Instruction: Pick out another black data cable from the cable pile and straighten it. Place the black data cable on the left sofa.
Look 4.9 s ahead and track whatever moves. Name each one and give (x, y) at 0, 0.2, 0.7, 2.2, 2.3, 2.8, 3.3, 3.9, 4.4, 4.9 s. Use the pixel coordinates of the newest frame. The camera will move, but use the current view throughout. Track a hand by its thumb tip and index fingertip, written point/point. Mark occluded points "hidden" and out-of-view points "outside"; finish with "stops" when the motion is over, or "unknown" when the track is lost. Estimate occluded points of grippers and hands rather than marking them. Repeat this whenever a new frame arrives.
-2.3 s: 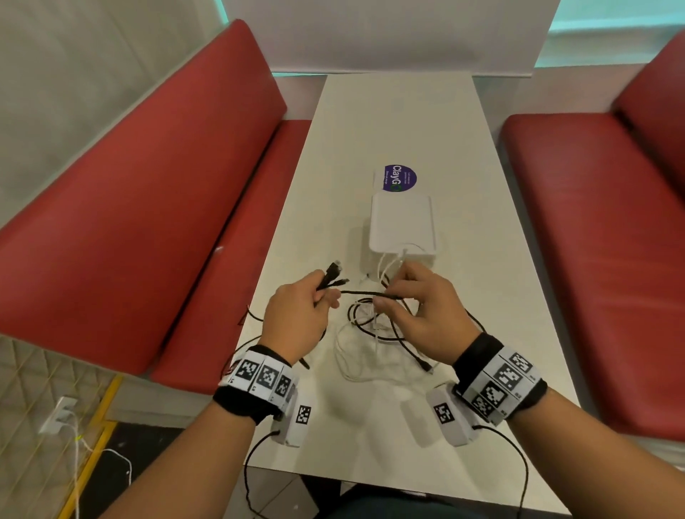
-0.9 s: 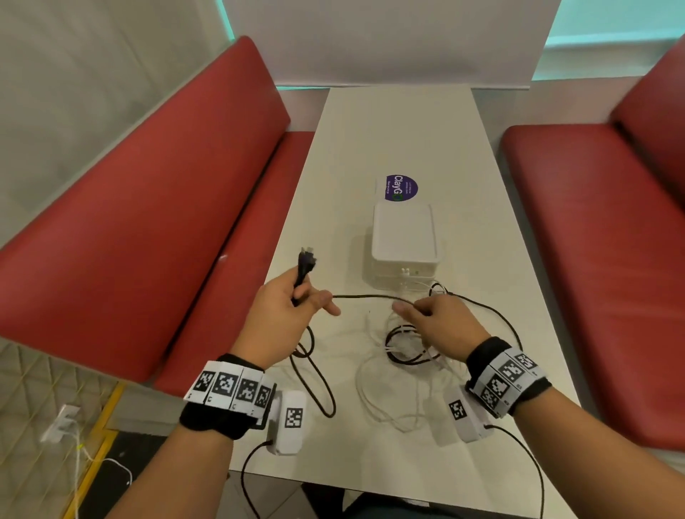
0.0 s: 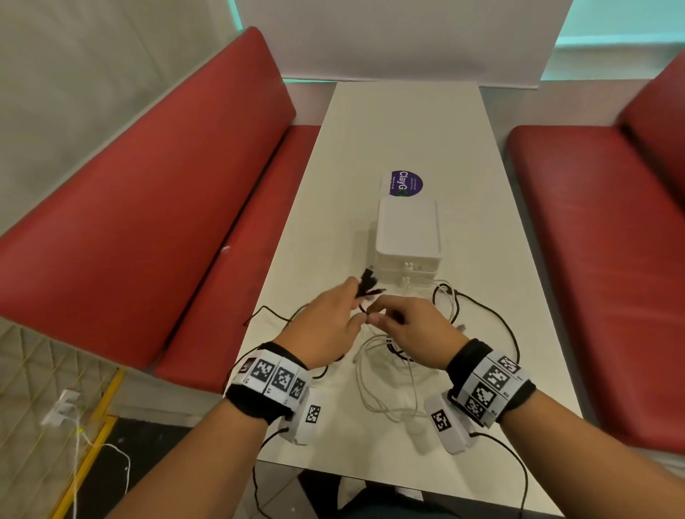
bunch of black and white data cables: (365, 285) (363, 279) (321, 246) (308, 270) (331, 269) (330, 250) (177, 274) (274, 276) (345, 266) (364, 274)
black data cable: (364, 310) (368, 304) (366, 288) (354, 300) (355, 289) (357, 268) (233, 347) (289, 312) (258, 337) (260, 339)
white data cable: (383, 380) (383, 380) (383, 380) (383, 380) (383, 380) (383, 380) (383, 380) (388, 321) (383, 280) (383, 299)
left hand: (364, 312)/(361, 300) (366, 302)/(357, 306) (335, 266)/(326, 277) (311, 294)/(300, 289) (329, 302)/(322, 282) (339, 268)/(333, 280) (156, 294)/(152, 288) (286, 291)/(272, 302) (344, 275)/(362, 282) (369, 283)/(388, 284)
right hand: (371, 311)/(369, 319) (375, 307)/(391, 313) (394, 320)/(396, 324) (408, 306)/(397, 309) (398, 305)/(390, 303) (407, 315)/(422, 330) (426, 315)/(427, 315) (367, 365)/(364, 370) (378, 288)/(388, 284) (375, 302)/(382, 294)

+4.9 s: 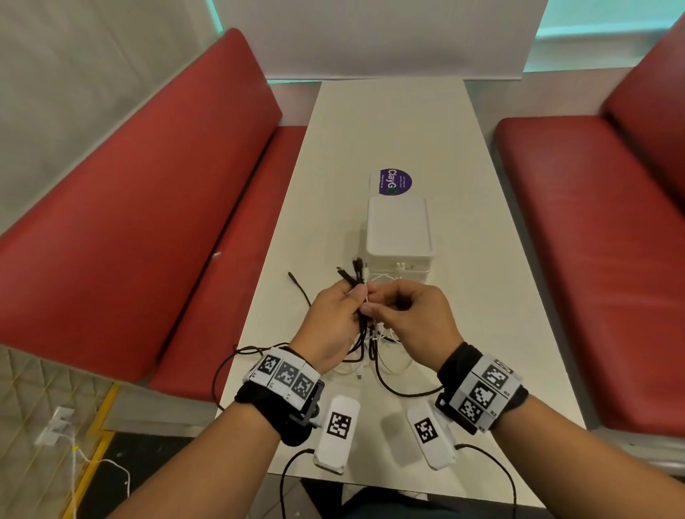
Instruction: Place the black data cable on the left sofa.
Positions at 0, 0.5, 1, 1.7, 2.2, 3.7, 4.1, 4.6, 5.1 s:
bunch of black and white data cables: (355, 278) (316, 234) (327, 275) (286, 273) (318, 291) (273, 282) (323, 274) (361, 295) (310, 273)
black data cable: (252, 350) (305, 336) (310, 358) (312, 355) (311, 371) (312, 377) (313, 371) (256, 332) (314, 372)
white data cable: (369, 310) (353, 323) (363, 315) (347, 297) (350, 324) (341, 311) (365, 309) (366, 315) (364, 302)
left hand: (360, 287)/(379, 287) (318, 243)/(332, 253) (344, 304)/(327, 303) (305, 286)/(293, 296) (332, 313)/(315, 306) (287, 299)/(282, 308) (324, 306)/(312, 287) (360, 307)/(351, 313) (324, 292)/(324, 300)
right hand: (367, 306)/(374, 298) (378, 342)/(383, 357) (384, 321)/(404, 335) (384, 305)/(410, 326) (381, 318)/(372, 325) (400, 313)/(411, 327) (394, 310)/(393, 311) (372, 308)/(382, 307) (401, 307)/(425, 323)

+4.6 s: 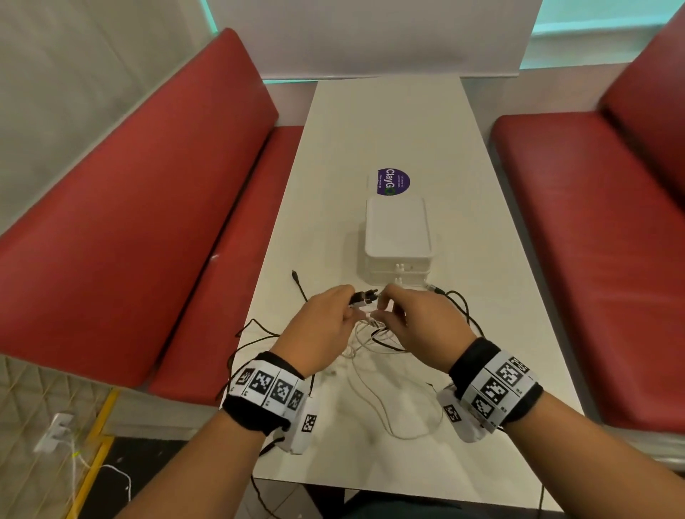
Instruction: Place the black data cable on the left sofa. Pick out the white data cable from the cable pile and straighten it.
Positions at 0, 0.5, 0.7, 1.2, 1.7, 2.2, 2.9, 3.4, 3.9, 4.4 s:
bunch of black and white data cables: (361, 297) (309, 276) (285, 278) (203, 300) (66, 288) (254, 300) (191, 317) (332, 288) (353, 293) (327, 276)
black data cable: (255, 337) (314, 377) (316, 366) (300, 411) (290, 423) (306, 401) (234, 315) hidden hidden hidden
white data cable: (366, 319) (364, 306) (346, 302) (287, 322) (121, 328) hidden hidden hidden hidden hidden
white data cable: hidden hidden hidden (383, 336) (383, 336) (383, 336) (394, 323) (366, 317) (374, 338) (369, 344)
left hand: (359, 310)/(351, 317) (323, 296)/(323, 304) (298, 299)/(292, 307) (215, 322)/(205, 331) (75, 346)/(37, 331) (273, 318)/(253, 326) (194, 336)/(174, 333) (335, 298)/(350, 308) (359, 300)/(379, 297) (334, 281)/(349, 288)
right hand: (372, 311)/(381, 310) (402, 309)/(425, 325) (396, 304)/(435, 322) (408, 314)/(414, 317) (446, 314)/(439, 309) (403, 367)/(395, 369) (420, 303)/(407, 311) (366, 315)/(366, 306) (370, 317)/(365, 306) (378, 326)/(375, 306)

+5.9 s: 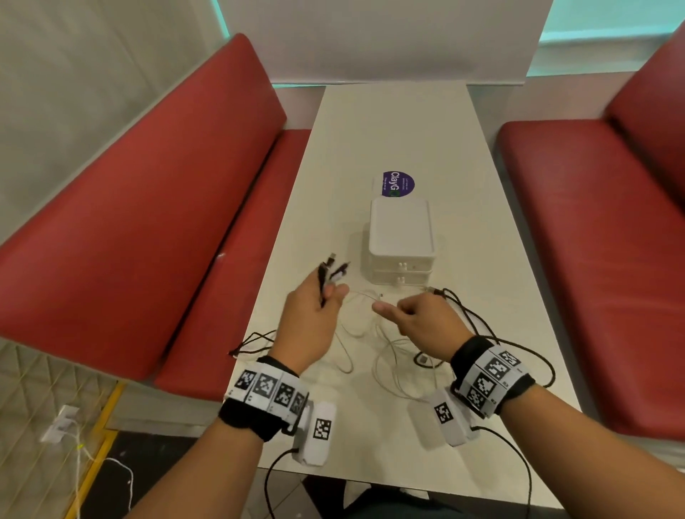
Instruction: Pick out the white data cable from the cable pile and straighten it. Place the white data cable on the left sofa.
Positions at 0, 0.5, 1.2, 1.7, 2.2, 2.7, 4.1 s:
bunch of black and white data cables: (329, 278) (356, 296) (253, 265) (113, 252) (238, 249) (380, 263) (380, 271)
white data cable: (362, 296) (366, 325) (324, 285) (254, 286) (241, 290) hidden hidden
left hand: (343, 284)/(330, 299) (355, 320)/(354, 302) (285, 271)/(257, 284) (138, 255)/(127, 260) (238, 267)/(224, 269) (375, 284)/(392, 292) (371, 274)/(378, 296)
right hand: (372, 303)/(413, 326) (380, 314)/(384, 332) (398, 315)/(420, 342) (420, 312)/(454, 331) (407, 304)/(417, 305) (372, 267)/(355, 270) (382, 278)/(373, 291)

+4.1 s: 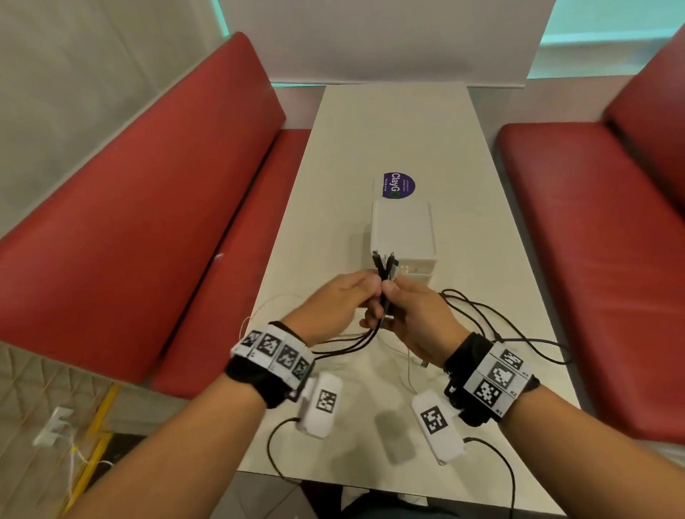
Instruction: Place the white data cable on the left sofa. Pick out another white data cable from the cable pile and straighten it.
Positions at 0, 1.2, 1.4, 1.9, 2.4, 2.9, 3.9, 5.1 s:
bunch of black and white data cables: (384, 275) (344, 266) (334, 274) (335, 273) (372, 291) (332, 264) (277, 273) (309, 285)
white data cable: (407, 339) (407, 339) (407, 339) (398, 329) (405, 334) (384, 352) (375, 308) (258, 310)
left hand: (375, 278)/(382, 300) (349, 274)/(361, 281) (338, 282)/(350, 298) (338, 282)/(350, 298) (376, 298)/(395, 314) (344, 266)/(354, 280) (307, 295)/(285, 296) (309, 296)/(307, 309)
right hand: (386, 282)/(377, 295) (403, 348)/(389, 348) (404, 349)/(403, 334) (400, 314)/(387, 318) (392, 289)/(391, 273) (373, 343)/(366, 315) (402, 307)/(398, 318) (406, 359)/(423, 363)

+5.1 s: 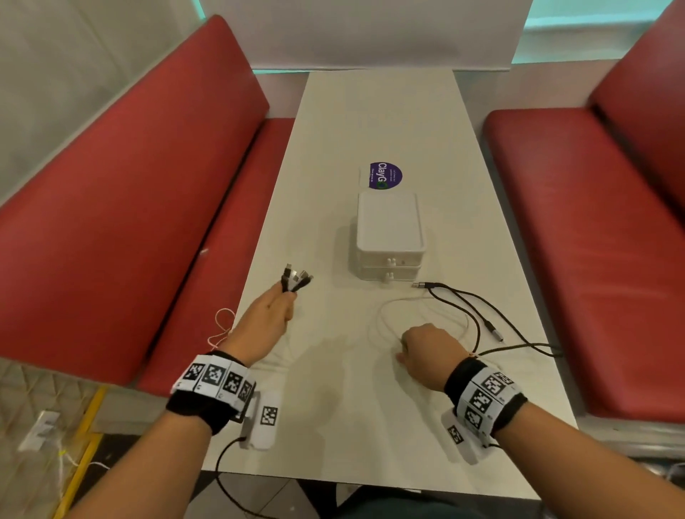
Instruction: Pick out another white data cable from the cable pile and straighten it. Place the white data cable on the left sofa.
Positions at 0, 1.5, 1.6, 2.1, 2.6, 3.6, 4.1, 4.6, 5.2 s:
bunch of black and white data cables: (292, 282) (289, 299) (293, 295) (327, 270) (347, 283) (211, 224) (162, 218) (106, 212) (327, 254)
white data cable: (391, 310) (351, 333) (358, 322) (379, 321) (365, 311) (305, 310) (299, 285) (292, 260) (320, 355)
black data cable with metal plugs: (482, 319) (482, 319) (482, 319) (482, 319) (482, 319) (482, 319) (482, 319) (416, 342) (400, 385)
left hand: (293, 294)/(292, 307) (307, 317)/(292, 321) (310, 314)/(294, 319) (330, 280)/(350, 300) (347, 293)/(366, 303) (221, 236)/(234, 249) unknown
right hand: (395, 353)/(412, 357) (407, 353)/(404, 351) (411, 334)/(407, 337) (400, 313)/(380, 316) (380, 291)/(369, 276) (372, 324)/(390, 343) (385, 343)/(382, 336) (438, 340)/(441, 328) (394, 294)/(386, 281)

